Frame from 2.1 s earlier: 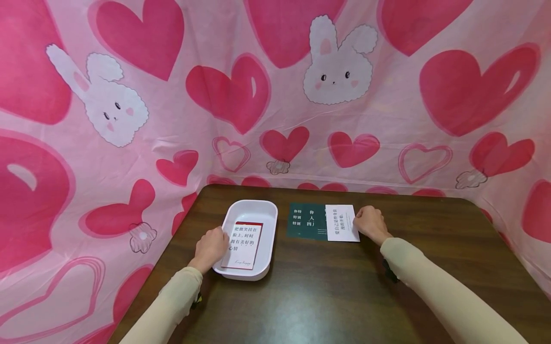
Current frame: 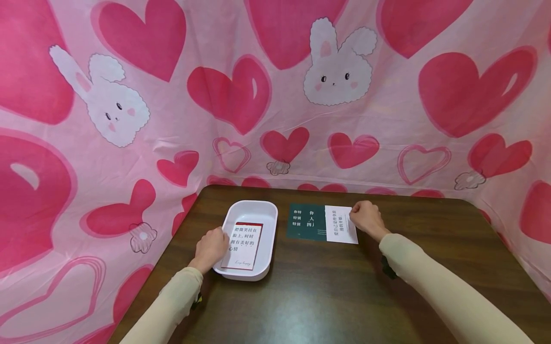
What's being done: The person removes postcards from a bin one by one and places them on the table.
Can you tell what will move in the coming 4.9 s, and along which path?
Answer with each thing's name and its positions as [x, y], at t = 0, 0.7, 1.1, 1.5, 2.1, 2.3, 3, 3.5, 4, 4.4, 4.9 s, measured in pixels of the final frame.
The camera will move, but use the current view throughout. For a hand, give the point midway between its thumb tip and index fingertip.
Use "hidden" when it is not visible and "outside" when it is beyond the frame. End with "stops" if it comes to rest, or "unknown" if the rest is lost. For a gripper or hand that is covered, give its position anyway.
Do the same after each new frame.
right hand: [354, 216] [347, 209] [338, 201] [324, 196] [293, 190] [281, 194] [257, 214] [247, 226] [240, 233] stops

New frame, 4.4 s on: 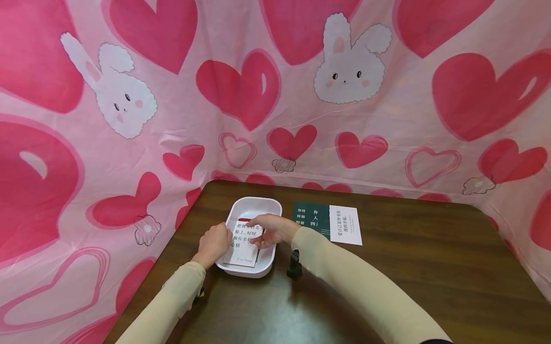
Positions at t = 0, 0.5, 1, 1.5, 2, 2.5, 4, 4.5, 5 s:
white postcard with four lines of text and signature: [245, 244] [245, 243] [243, 240] [242, 238] [245, 236] [248, 226] [267, 223] [277, 228] [287, 232]
right hand: [246, 228] [247, 226] [251, 232] [252, 232] [254, 235] [256, 226] [281, 225] [290, 231] [301, 236]

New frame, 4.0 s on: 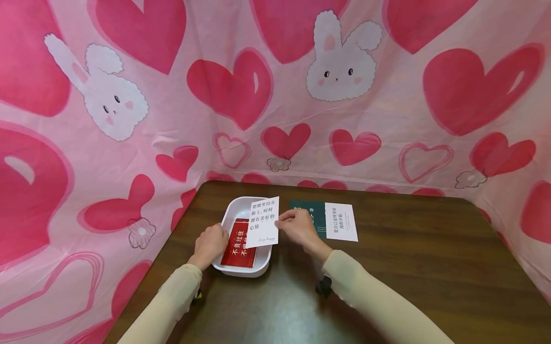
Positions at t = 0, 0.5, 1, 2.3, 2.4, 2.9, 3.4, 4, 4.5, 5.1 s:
white postcard with four lines of text and signature: [263, 223] [273, 228] [283, 231] [297, 250] [298, 252] [298, 256] [298, 260] stops
right hand: [276, 225] [286, 230] [297, 234] [312, 254] [313, 256] [314, 262] [315, 269] stops

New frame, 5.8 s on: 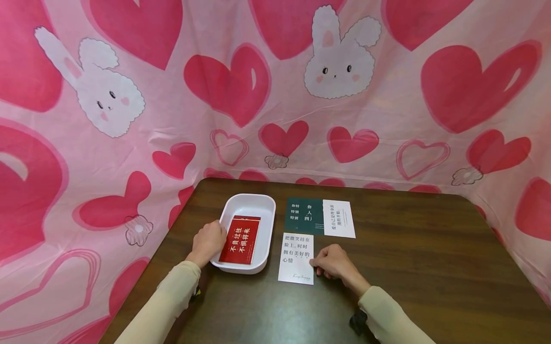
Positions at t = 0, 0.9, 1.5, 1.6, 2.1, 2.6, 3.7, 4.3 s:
right hand: [314, 269] [313, 281] [311, 280] [310, 280] [309, 280] [309, 280] [297, 244] [275, 210]

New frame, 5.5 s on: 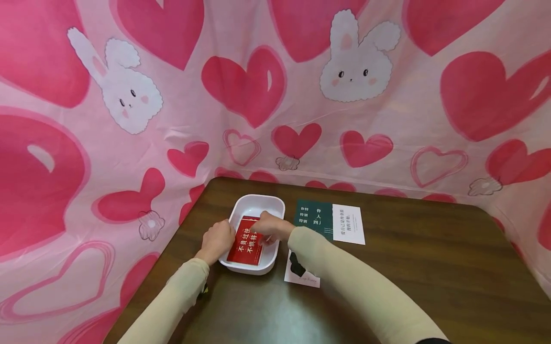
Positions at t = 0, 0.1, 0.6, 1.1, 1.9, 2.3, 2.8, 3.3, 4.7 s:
red postcard with white text: [246, 242] [246, 241] [245, 241] [243, 240] [243, 236] [244, 236] [247, 231] [254, 224] [270, 215]
right hand: [253, 230] [252, 231] [252, 226] [257, 224] [253, 230] [255, 229] [258, 226] [265, 218] [284, 209]

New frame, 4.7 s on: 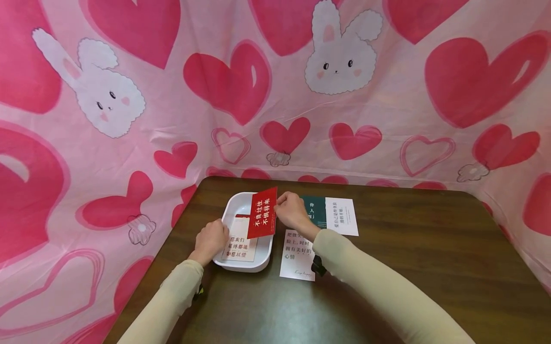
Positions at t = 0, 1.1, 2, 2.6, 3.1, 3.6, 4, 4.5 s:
red postcard with white text: [263, 213] [277, 216] [292, 221] [306, 229] [309, 236] [311, 247] [311, 253] [311, 257]
right hand: [275, 206] [292, 210] [309, 216] [323, 225] [326, 232] [327, 243] [328, 249] [328, 257]

